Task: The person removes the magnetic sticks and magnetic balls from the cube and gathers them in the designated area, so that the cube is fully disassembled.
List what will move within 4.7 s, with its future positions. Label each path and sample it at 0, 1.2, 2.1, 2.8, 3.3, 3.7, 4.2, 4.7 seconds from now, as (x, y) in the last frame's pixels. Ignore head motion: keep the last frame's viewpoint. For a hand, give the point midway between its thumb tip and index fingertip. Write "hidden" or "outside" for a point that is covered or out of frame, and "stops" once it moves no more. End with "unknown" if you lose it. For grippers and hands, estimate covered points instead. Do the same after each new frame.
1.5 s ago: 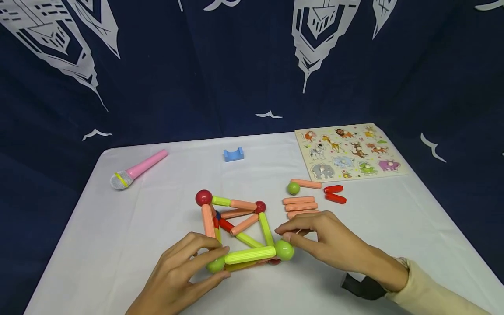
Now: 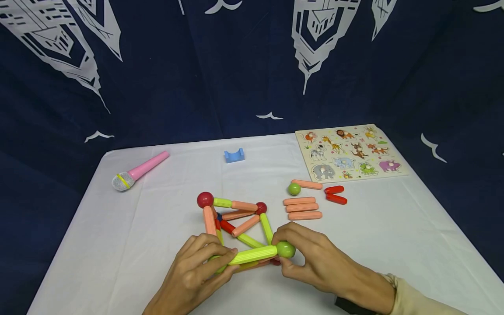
green magnetic ball: (286, 249) (304, 213) (303, 173) stops
peach magnetic stick: hidden (284, 253) (284, 253) (284, 253) (283, 253) (283, 245) (299, 230) (306, 223)
left hand: (244, 261) (244, 260) (242, 264) (234, 268) (232, 269) unknown
right hand: (283, 254) (298, 217) (307, 171) (291, 217) (282, 254) (283, 257) (304, 234) (322, 224)

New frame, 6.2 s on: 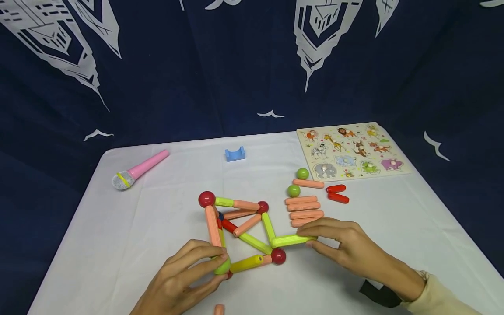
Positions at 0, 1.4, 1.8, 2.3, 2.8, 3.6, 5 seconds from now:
magnetic stick-and-ball cube frame: (243, 234) (243, 234) (243, 234) (243, 236) (243, 235) (244, 235) (244, 249)
lime green magnetic stick: (294, 240) (311, 228) stops
yellow magnetic stick: (247, 263) (246, 264) (249, 265) (304, 235) (309, 237) (317, 233) (317, 233)
green magnetic ball: (221, 265) (221, 265) (221, 265) (222, 264) (221, 264) (222, 264) (280, 259)
peach magnetic stick: (213, 225) (213, 225) (213, 225) (213, 225) (213, 225) (214, 225) (245, 264)
red magnetic ball: (207, 199) (207, 199) (207, 199) (207, 199) (207, 199) (209, 200) (209, 269)
left hand: (233, 270) (232, 271) (233, 271) (234, 270) (233, 271) (235, 271) (219, 277)
right hand: (307, 241) (256, 263) (257, 261) (309, 231) (315, 238) (281, 257) (278, 228)

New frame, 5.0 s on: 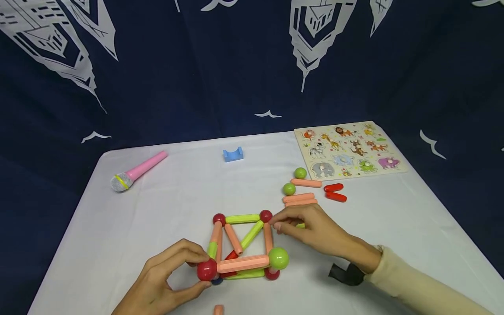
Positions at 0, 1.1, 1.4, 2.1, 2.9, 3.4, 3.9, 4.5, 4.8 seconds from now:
green magnetic ball: (278, 258) (280, 259) (280, 259) (280, 255) (291, 244) (301, 174) (283, 172) stops
left hand: (217, 277) (244, 267) (243, 268) (241, 268) stops
right hand: (276, 228) (277, 263) (278, 265) (275, 261) (277, 247) (299, 176) (288, 168) (275, 217) (266, 260)

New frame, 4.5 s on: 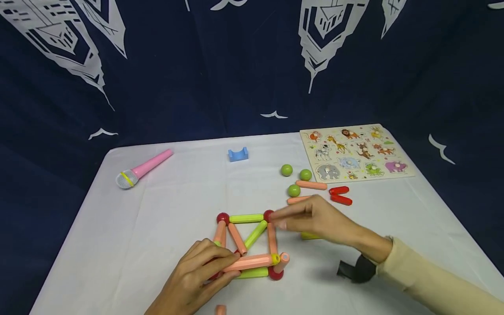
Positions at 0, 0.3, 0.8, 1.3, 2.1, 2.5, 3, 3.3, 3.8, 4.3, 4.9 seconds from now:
peach magnetic stick: (249, 262) (250, 263) (246, 262) (253, 260) (319, 240) (325, 243) stops
peach magnetic stick: (281, 262) (281, 262) (281, 262) (281, 262) (281, 262) (281, 262) (281, 262) (281, 262) (281, 263) (287, 254) (321, 255)
left hand: (245, 267) (245, 268) (232, 273) (238, 272) (234, 268) stops
right hand: (280, 219) (271, 262) (268, 258) (275, 256) (337, 236) (342, 243) (336, 244) (293, 264) (281, 274) (288, 267) (336, 259)

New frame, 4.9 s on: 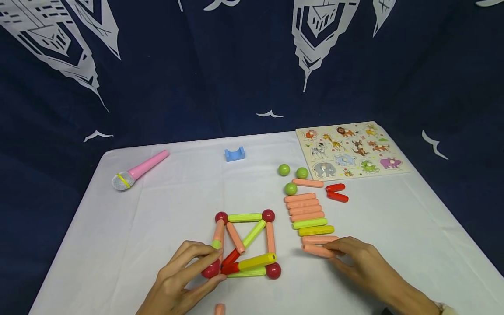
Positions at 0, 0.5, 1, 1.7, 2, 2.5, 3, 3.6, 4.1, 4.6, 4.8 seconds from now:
yellow magnetic stick: (257, 262) (257, 262) (257, 261) (257, 263) (256, 263) (257, 263) (256, 263) (266, 249) (316, 254) (324, 257) (324, 257)
left hand: (231, 267) (230, 268) (230, 268) (230, 293) (238, 276) (242, 278) (245, 278) (245, 271) (248, 276) (228, 289) (221, 275)
right hand: (333, 255) (340, 249) (279, 262) (261, 264) (260, 264) (259, 265) (259, 265) (269, 254) (317, 260) (333, 260) (334, 260)

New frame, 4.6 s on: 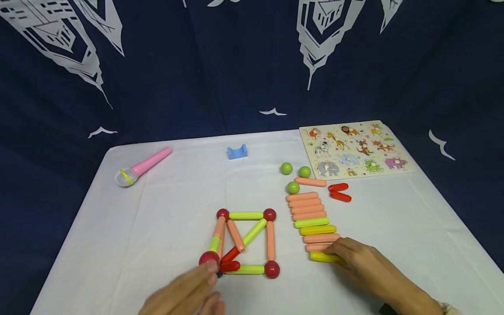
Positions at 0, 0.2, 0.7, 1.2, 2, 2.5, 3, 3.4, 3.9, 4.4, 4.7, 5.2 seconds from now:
yellow magnetic stick: (324, 257) (325, 257) (319, 256) (335, 255) stops
red magnetic ball: (209, 262) (209, 262) (209, 262) (209, 262) (252, 271) (282, 265) (281, 266) (282, 268) (282, 267) (285, 270) (289, 270) (315, 230)
left hand: (227, 287) (221, 273) (210, 233) (227, 216) (218, 242) (227, 274) (266, 270) (269, 270) (268, 271) (272, 272) (268, 272) (267, 273)
right hand: (334, 260) (335, 260) (334, 261) (308, 276) (285, 240) (281, 224) (284, 256) (278, 272) (278, 271) (278, 273) (279, 273) (310, 227)

